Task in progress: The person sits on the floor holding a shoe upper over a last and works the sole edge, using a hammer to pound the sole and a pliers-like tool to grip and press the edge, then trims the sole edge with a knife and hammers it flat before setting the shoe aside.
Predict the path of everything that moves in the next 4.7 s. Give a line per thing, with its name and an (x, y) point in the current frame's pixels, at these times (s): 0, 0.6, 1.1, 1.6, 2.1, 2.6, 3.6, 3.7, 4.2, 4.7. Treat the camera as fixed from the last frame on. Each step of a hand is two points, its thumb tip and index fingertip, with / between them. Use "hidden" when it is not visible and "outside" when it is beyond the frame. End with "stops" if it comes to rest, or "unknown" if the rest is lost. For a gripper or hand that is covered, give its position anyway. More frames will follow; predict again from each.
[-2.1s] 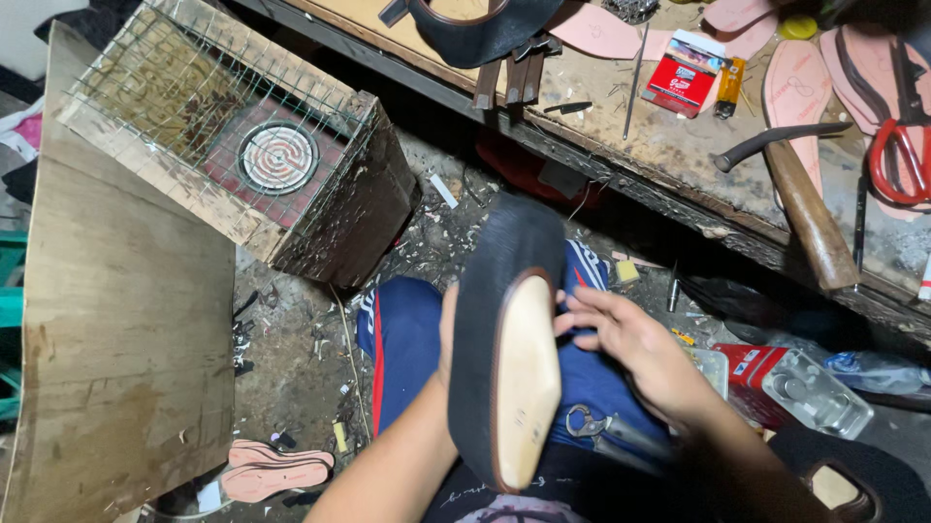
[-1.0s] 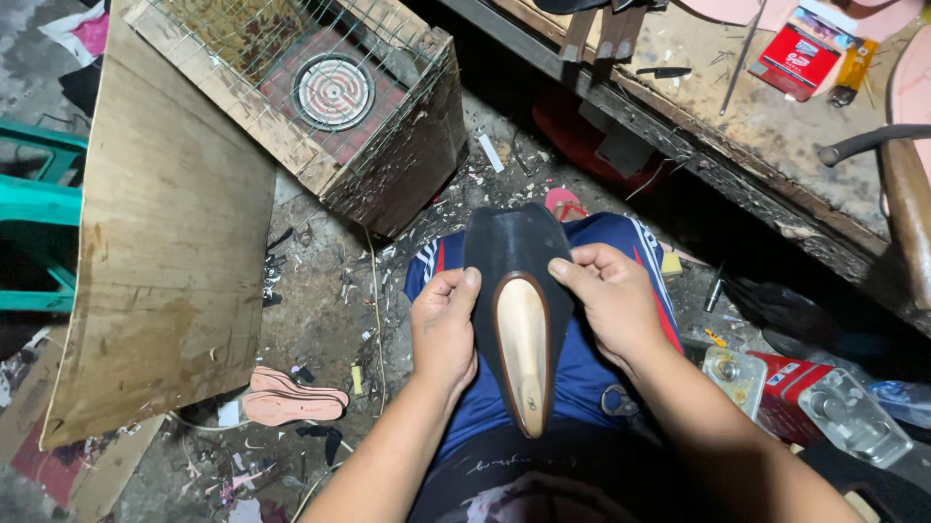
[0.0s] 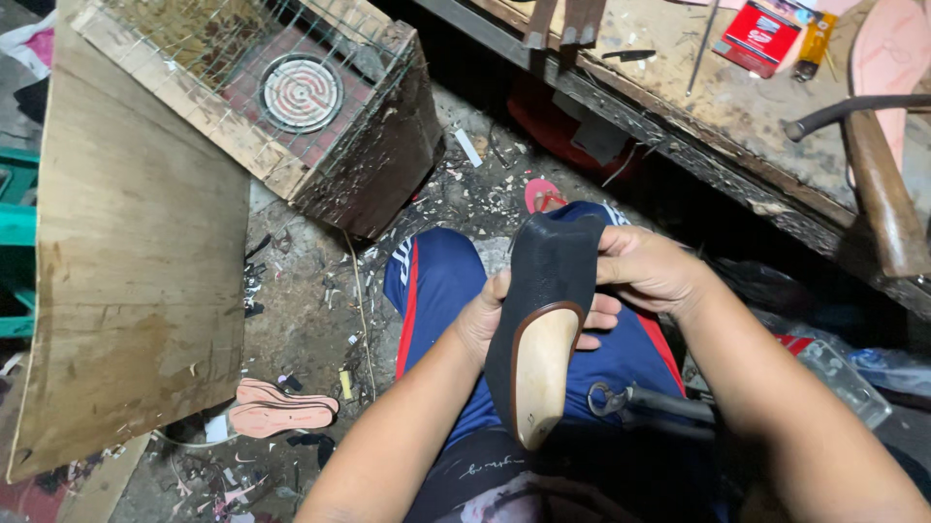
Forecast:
black shoe upper on a last: (544, 327) (529, 278) (538, 304) (545, 318) (538, 293) (539, 283) (534, 281) (532, 282) (607, 272) (574, 273)
metal lasting pliers: (643, 404) (650, 416) (663, 379) (649, 372) (612, 309) (603, 314) (633, 341) (637, 352) (749, 289) (707, 344)
left hand: (497, 271)/(607, 276) (589, 307)/(578, 228) (584, 317)/(585, 278) (588, 339)/(600, 308) (571, 289)/(563, 261) (562, 282)/(571, 250) (568, 303)/(570, 265) (595, 296)/(585, 258) (623, 283)/(615, 213) (587, 305)/(579, 249)
right hand: (578, 268)/(557, 257) (619, 434)/(632, 382) (642, 383)/(622, 356) (633, 387)/(634, 326) (595, 321)/(618, 296) (595, 333)/(620, 315) (616, 355)/(624, 323) (617, 360)/(629, 330) (654, 286)/(699, 256) (661, 355)/(647, 315)

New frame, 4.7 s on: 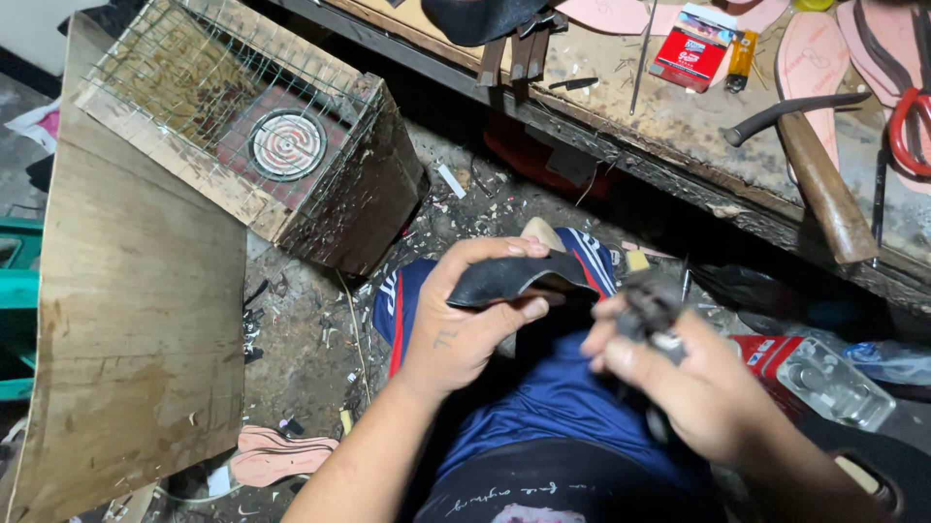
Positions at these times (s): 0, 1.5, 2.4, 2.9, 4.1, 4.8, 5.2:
black shoe upper on a last: (521, 280) (454, 301) (460, 303) (464, 298) (363, 311) (401, 317) (402, 298)
metal lasting pliers: (652, 337) (478, 371) (468, 361) (469, 363) (549, 360) (485, 369) (473, 332)
left hand: (537, 310)/(522, 257) (413, 351)/(418, 312) (413, 358)/(420, 318) (423, 327)/(422, 293) (369, 326)/(351, 281) (416, 341)/(413, 281) (420, 308)/(391, 267)
right hand: (622, 355)/(608, 319) (469, 395)/(473, 385) (482, 387)/(486, 361) (469, 387)/(478, 355) (535, 390)/(518, 355) (489, 387)/(461, 387) (443, 353)/(436, 331)

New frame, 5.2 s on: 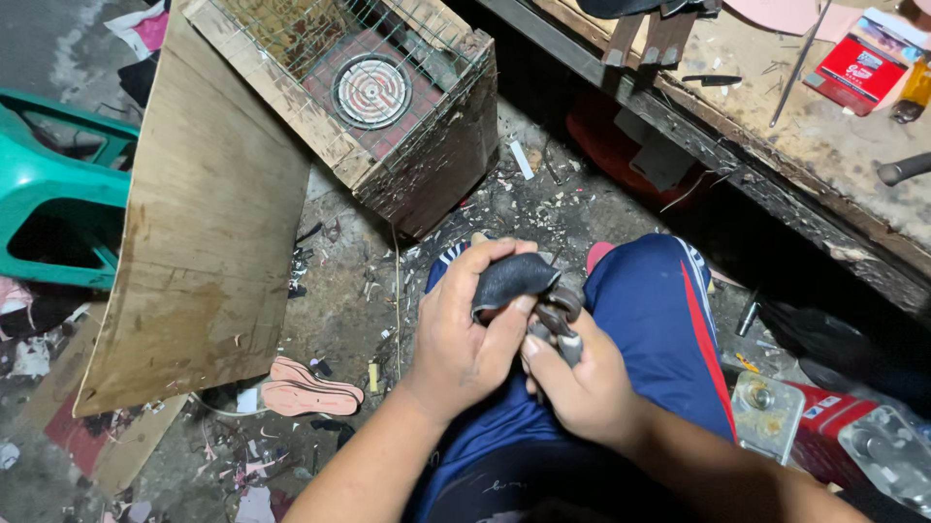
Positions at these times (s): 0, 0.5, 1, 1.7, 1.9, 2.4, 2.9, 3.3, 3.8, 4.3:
black shoe upper on a last: (509, 282) (533, 307) (549, 274) (601, 283) (604, 286) (596, 290) (603, 293) (598, 305) (601, 296) (597, 293)
metal lasting pliers: (557, 328) (609, 369) (589, 311) (714, 348) (709, 345) (696, 332) (690, 346) (690, 321) (685, 323) (665, 332)
left hand: (524, 295)/(507, 247) (539, 333)/(554, 282) (558, 290)/(559, 242) (682, 307)/(693, 259) (646, 320)/(684, 262) (646, 306)/(671, 257) (657, 307)/(669, 259) (657, 315)/(679, 264) (650, 314)/(674, 263) (631, 314)/(664, 262)
right hand: (523, 343)/(517, 317) (615, 379)/(560, 344) (557, 317)/(561, 307) (696, 367)/(682, 346) (694, 366)/(697, 326) (700, 357)/(710, 334) (668, 331)/(652, 330) (694, 338)/(706, 320) (674, 341)/(695, 336) (659, 353)/(670, 321)

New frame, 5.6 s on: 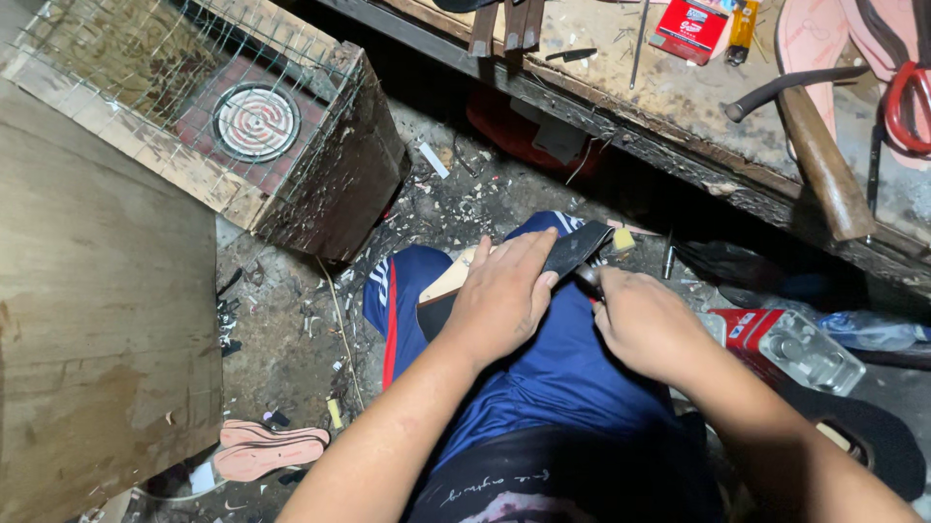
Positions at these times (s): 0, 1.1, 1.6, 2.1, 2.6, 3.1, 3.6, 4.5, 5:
metal lasting pliers: (592, 282) (590, 294) (605, 289) (594, 292) (608, 282) (597, 279) (602, 278) (611, 281) (600, 280)
left hand: (552, 279)/(551, 231) (570, 272)/(562, 235) (569, 285)/(558, 240) (566, 276)/(570, 235) (577, 280)/(570, 235) (564, 264)/(564, 233) (579, 267)/(572, 233) (583, 272)/(568, 249) (587, 258)/(581, 243)
right hand: (594, 307)/(605, 291) (594, 313)/(601, 288) (592, 301)/(607, 285) (591, 319)/(606, 297) (609, 304)/(612, 270) (581, 294)/(596, 277) (601, 299)/(612, 283) (618, 309)/(631, 296) (610, 316)/(624, 294)

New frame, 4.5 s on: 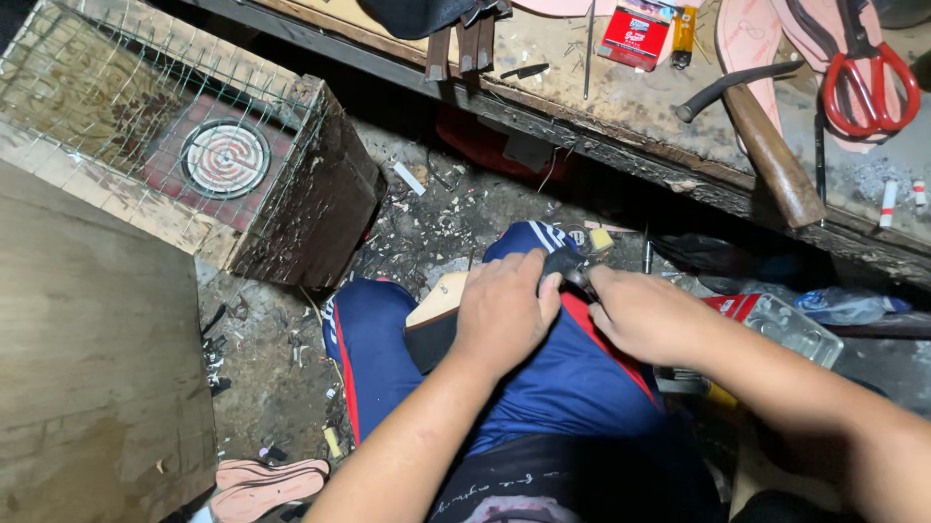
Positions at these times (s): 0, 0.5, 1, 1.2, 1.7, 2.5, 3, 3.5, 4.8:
black shoe upper on a last: (487, 308) (491, 299) (490, 307) (492, 310) (491, 301) (495, 312) (495, 302) (498, 312) (505, 295)
metal lasting pliers: (585, 286) (575, 286) (586, 289) (593, 290) (576, 290) (595, 301) (578, 293) (604, 300) (583, 292)
left hand: (556, 282)/(539, 260) (558, 267)/(551, 252) (565, 283)/(544, 271) (567, 286)/(546, 274) (562, 273)/(561, 253) (575, 298)/(559, 265) (565, 271)/(556, 256) (577, 293)/(561, 266) (576, 274)/(572, 251)
right hand: (594, 313)/(606, 299) (587, 321)/(599, 298) (609, 312)/(611, 293) (616, 316)/(624, 301) (603, 323)/(604, 303) (625, 328)/(627, 316) (593, 317)/(596, 298) (608, 325)/(621, 314) (576, 319)/(599, 310)

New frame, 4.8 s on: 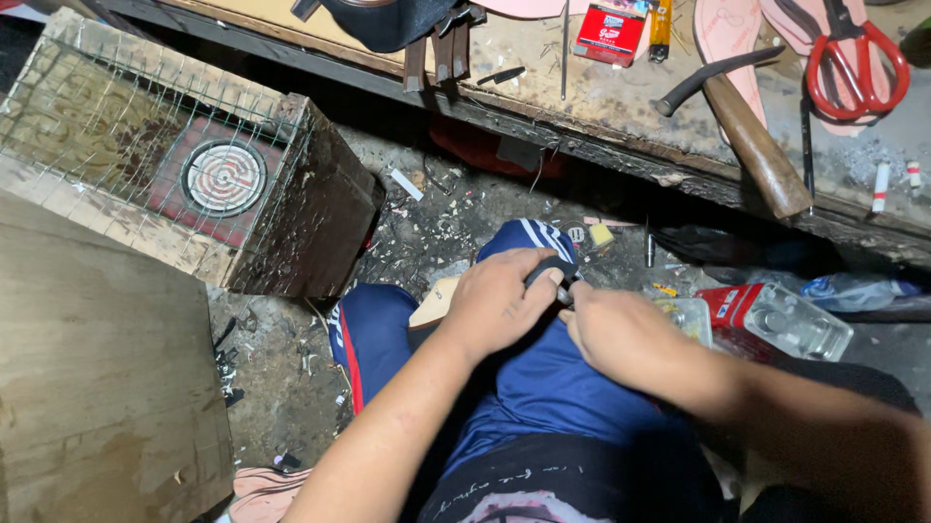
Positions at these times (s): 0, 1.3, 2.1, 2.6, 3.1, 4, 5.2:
black shoe upper on a last: (487, 301) (491, 300) (477, 327) (475, 328) (477, 326) (464, 333) (333, 323)
metal lasting pliers: (567, 293) (579, 414) (564, 397) (564, 397) (564, 397) (564, 397) (521, 335)
wooden-handled cobbler's hammer: (749, 135) (749, 135) (654, 188) (505, 244) (522, 288) (628, 162) (613, 90)
left hand: (555, 277)/(552, 254) (552, 292)/(540, 267) (461, 246)/(489, 236) (433, 211)/(495, 228) (410, 212)/(485, 228) (469, 294)/(464, 251) (356, 344)/(324, 278)
right hand: (563, 320)/(586, 310) (571, 447)/(564, 376) (632, 260)/(659, 238) (542, 292)/(564, 272) (526, 321)/(549, 293) (656, 202)/(691, 162) (507, 358)/(510, 344)

